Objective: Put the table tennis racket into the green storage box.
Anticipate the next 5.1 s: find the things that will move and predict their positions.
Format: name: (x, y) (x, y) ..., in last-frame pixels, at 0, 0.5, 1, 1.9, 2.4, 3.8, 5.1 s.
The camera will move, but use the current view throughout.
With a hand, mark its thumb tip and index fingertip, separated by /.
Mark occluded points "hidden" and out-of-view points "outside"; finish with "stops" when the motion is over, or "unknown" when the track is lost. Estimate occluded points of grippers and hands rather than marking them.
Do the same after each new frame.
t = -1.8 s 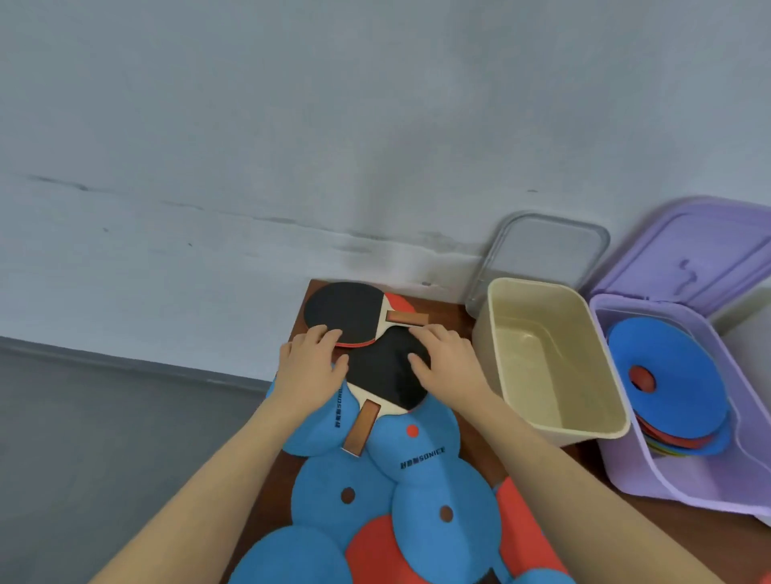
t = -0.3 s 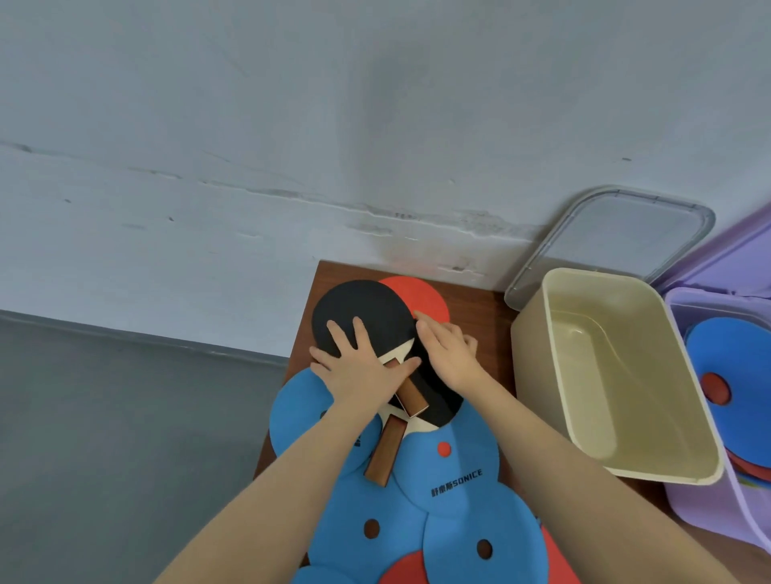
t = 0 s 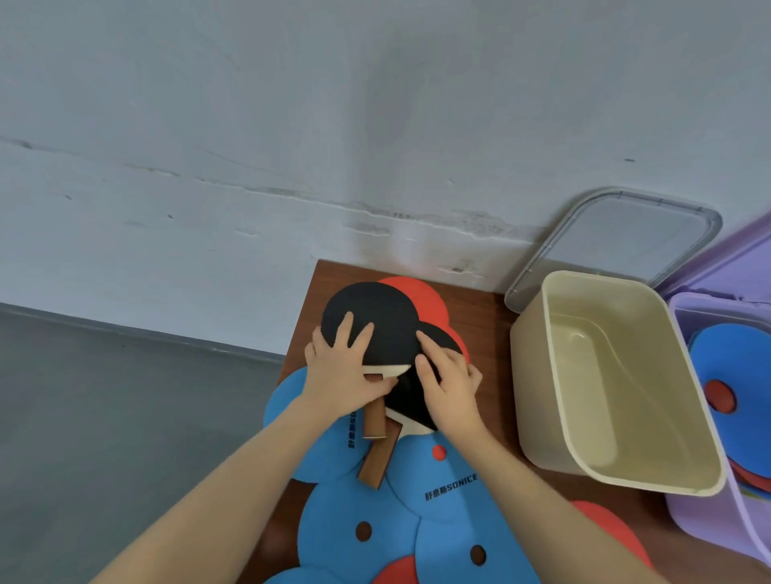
black table tennis racket: (371, 337) (367, 348) (305, 382) (320, 432) (331, 449) outside outside
black table tennis racket: (416, 385) (417, 383) (411, 386) (433, 441) (468, 511) outside outside
left hand: (397, 376)/(370, 320) (391, 389)/(366, 334) (340, 422)/(305, 374) (355, 489)/(318, 430) (371, 528)/(327, 461) outside outside
right hand: (422, 353)/(416, 330) (424, 387)/(422, 354) (362, 421)/(415, 373) (395, 480)/(435, 414) (432, 566)/(466, 479) outside outside

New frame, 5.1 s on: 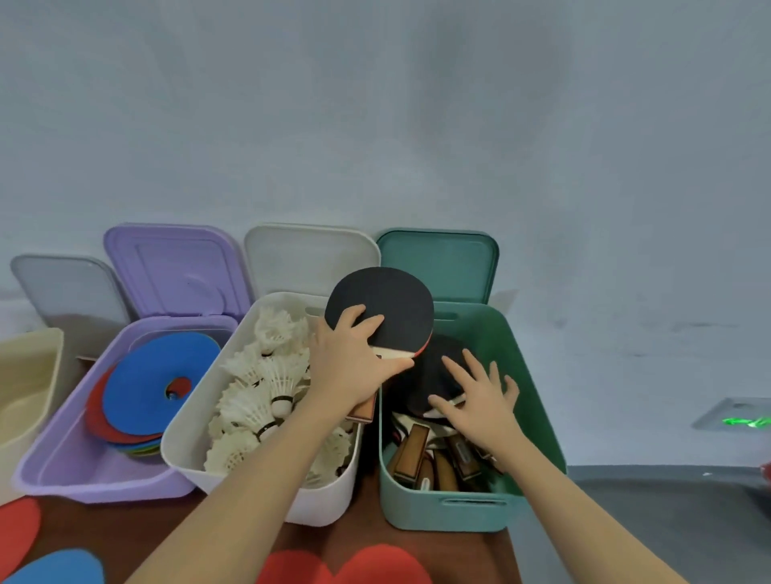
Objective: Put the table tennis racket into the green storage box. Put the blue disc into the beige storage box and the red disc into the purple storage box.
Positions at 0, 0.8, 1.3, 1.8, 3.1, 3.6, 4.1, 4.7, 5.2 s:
black table tennis racket: (378, 319) (449, 383) stops
left hand: (413, 356)/(383, 310) (436, 382)/(431, 356) (384, 440)/(383, 401) outside/(329, 567) outside outside outside outside outside/(349, 544)
right hand: (430, 391)/(444, 351) (477, 388)/(473, 368) (446, 448)/(439, 426) outside outside outside outside outside/(433, 583) outside

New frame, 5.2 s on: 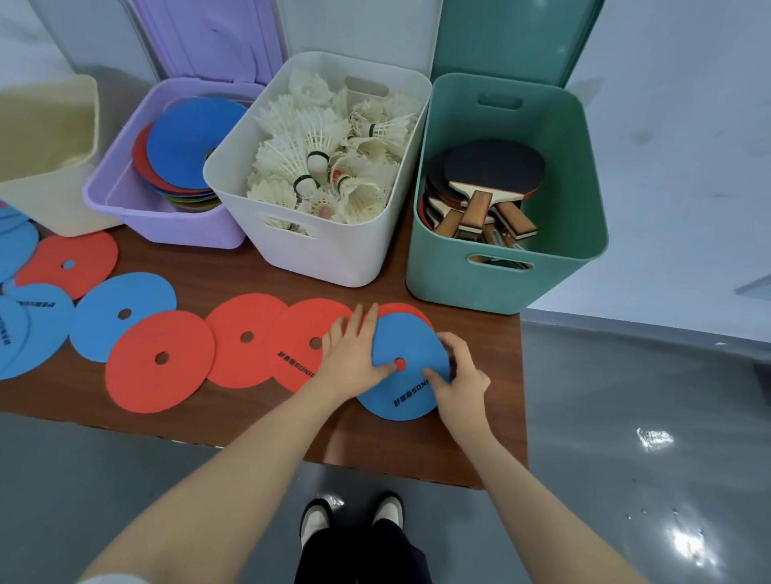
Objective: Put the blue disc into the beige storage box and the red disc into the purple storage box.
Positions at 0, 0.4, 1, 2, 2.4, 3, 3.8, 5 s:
blue disc stacked with red discs: (400, 365) (404, 364) (182, 345) (15, 124) (81, 176) (97, 177) stops
stack of red discs: (161, 359) (161, 359) (161, 359) (161, 359) (161, 359) (161, 359) (161, 359) (143, 361)
left hand: (405, 358)/(373, 299) (389, 359)/(371, 296) (144, 339)/(100, 270) outside (16, 131)/outside (49, 121)/(46, 84) (44, 176)/(57, 150) (146, 378)/(141, 327)
right hand: (427, 372)/(432, 336) (431, 365)/(441, 326) (196, 339)/(194, 286) (24, 96)/(14, 52) (79, 129)/(84, 106) (90, 141)/(109, 112) (128, 196)/(143, 184) (192, 369)/(200, 334)

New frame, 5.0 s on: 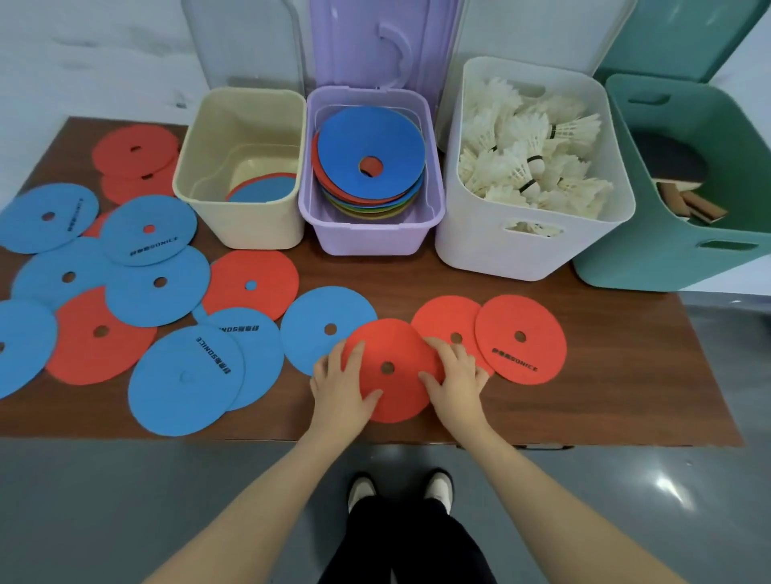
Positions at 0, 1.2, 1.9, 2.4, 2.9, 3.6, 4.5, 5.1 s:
stack of red discs: (388, 368) (460, 346) (442, 358) (443, 375) (381, 329) (265, 156) (262, 191) (262, 191)
stack of blue discs: (187, 378) (187, 378) (187, 378) (187, 378) (187, 378) (187, 378) (187, 378) (209, 370)
left hand: (382, 385)/(361, 337) (461, 342)/(424, 310) (447, 343)/(425, 296) (436, 368)/(426, 313) (359, 324)/(344, 271) (222, 137)/(200, 81) (201, 161)/(197, 115) (172, 348)/(148, 315)
right hand: (424, 372)/(423, 338) (509, 336)/(531, 315) (474, 350)/(486, 322) (469, 365)/(482, 327) (416, 313)/(415, 275) (278, 120)/(278, 82) (270, 165)/(272, 150) (238, 335)/(253, 310)

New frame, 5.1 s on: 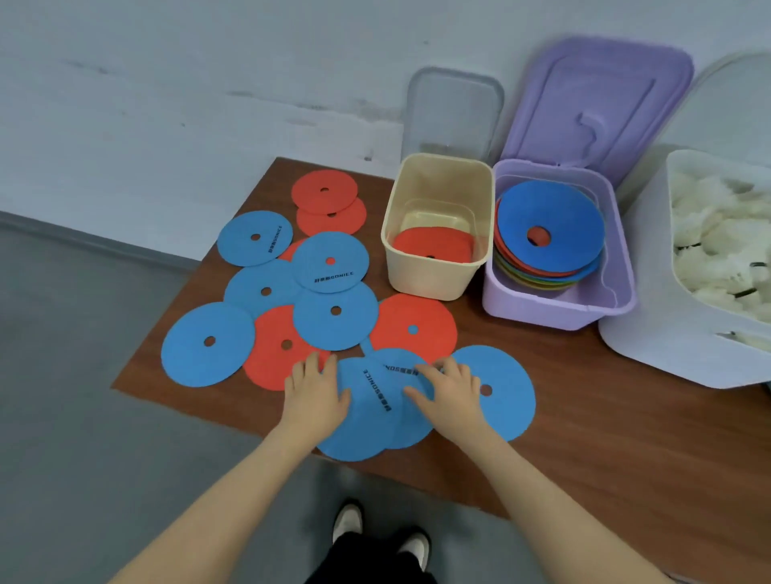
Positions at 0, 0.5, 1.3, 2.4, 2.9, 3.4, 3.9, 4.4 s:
stack of blue discs: (365, 407) (356, 413) (397, 400) (471, 392) (472, 401) (473, 422) (464, 388) (447, 225)
left hand: (350, 383)/(332, 347) (340, 417)/(328, 378) (370, 405)/(355, 361) (444, 391)/(442, 346) (453, 406)/(453, 358) (463, 429)/(450, 364) (450, 394)/(436, 328) (438, 218)/(421, 157)
right hand: (406, 384)/(416, 360) (379, 414)/(390, 376) (416, 399)/(441, 367) (504, 396)/(515, 369) (492, 407)/(515, 375) (508, 427)/(513, 389) (502, 388)/(507, 347) (481, 214)/(492, 173)

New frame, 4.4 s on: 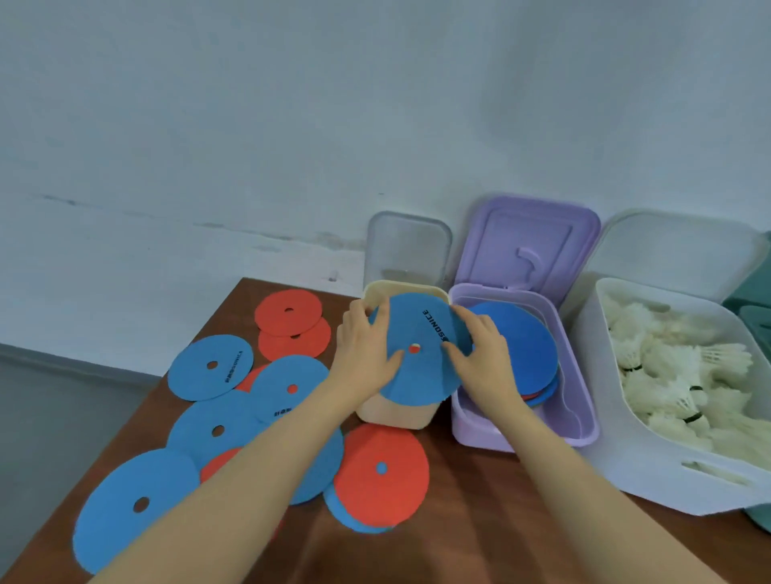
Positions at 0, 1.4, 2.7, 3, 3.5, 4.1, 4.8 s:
stack of blue discs: (414, 348) (401, 361) (401, 361) (401, 361) (401, 361) (401, 361) hidden
stack of blue and red discs: (317, 464) (298, 445) (370, 467) (377, 481) (369, 503) (368, 493) (405, 334)
left hand: (405, 347)/(386, 290) (308, 462)/(292, 427) (344, 476)/(336, 430) (345, 487)/(341, 450) (349, 495)/(353, 445) (350, 488)/(338, 420) (387, 326)/(376, 277)
right hand: (446, 342)/(452, 304) (397, 469)/(421, 444) (379, 474)/(420, 451) (387, 478)/(421, 454) (381, 501)/(410, 465) (391, 484)/(406, 442) (432, 325)/(442, 291)

